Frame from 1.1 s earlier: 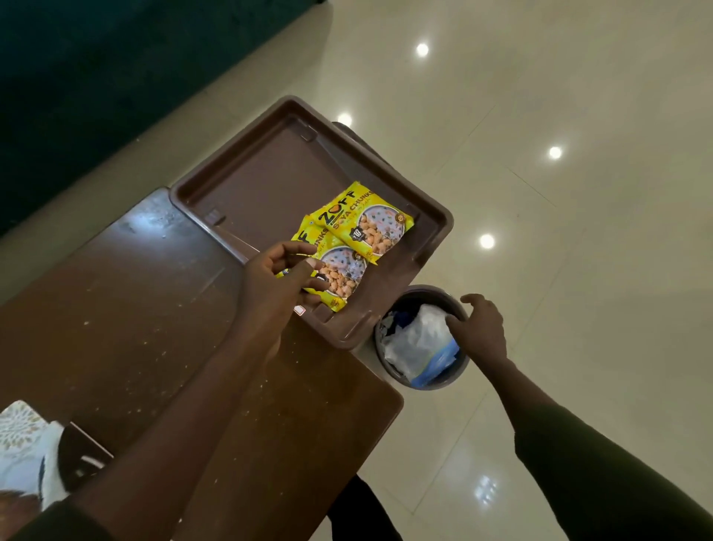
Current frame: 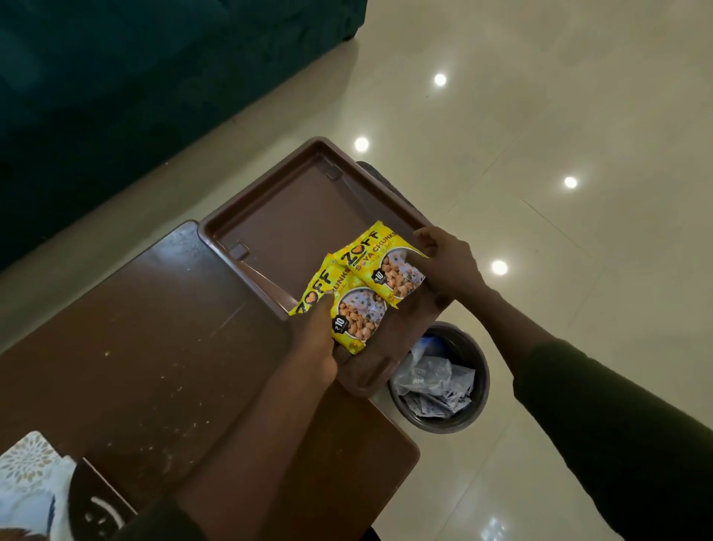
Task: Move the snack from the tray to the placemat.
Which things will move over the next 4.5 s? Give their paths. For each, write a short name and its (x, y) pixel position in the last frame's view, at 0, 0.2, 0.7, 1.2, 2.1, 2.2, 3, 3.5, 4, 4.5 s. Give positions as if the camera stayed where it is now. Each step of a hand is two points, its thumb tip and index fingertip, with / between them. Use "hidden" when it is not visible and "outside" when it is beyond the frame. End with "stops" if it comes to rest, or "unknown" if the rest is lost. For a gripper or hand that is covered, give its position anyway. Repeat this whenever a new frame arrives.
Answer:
yellow Zoff soya chunks packet: (341, 303) (341, 302) (339, 296) (232, 300) outside outside outside outside outside outside
yellow Zoff soya chunks packet: (385, 263) (383, 263) (378, 267) (324, 252) outside outside outside outside outside outside
left hand: (334, 294)/(339, 299) (342, 287)/(341, 302) (329, 280)/(309, 279) (196, 284)/(198, 284) outside outside outside outside outside outside
right hand: (405, 252)/(416, 238) (380, 250)/(403, 235) (369, 259)/(370, 260) (319, 235)/(328, 230) outside outside outside outside outside outside

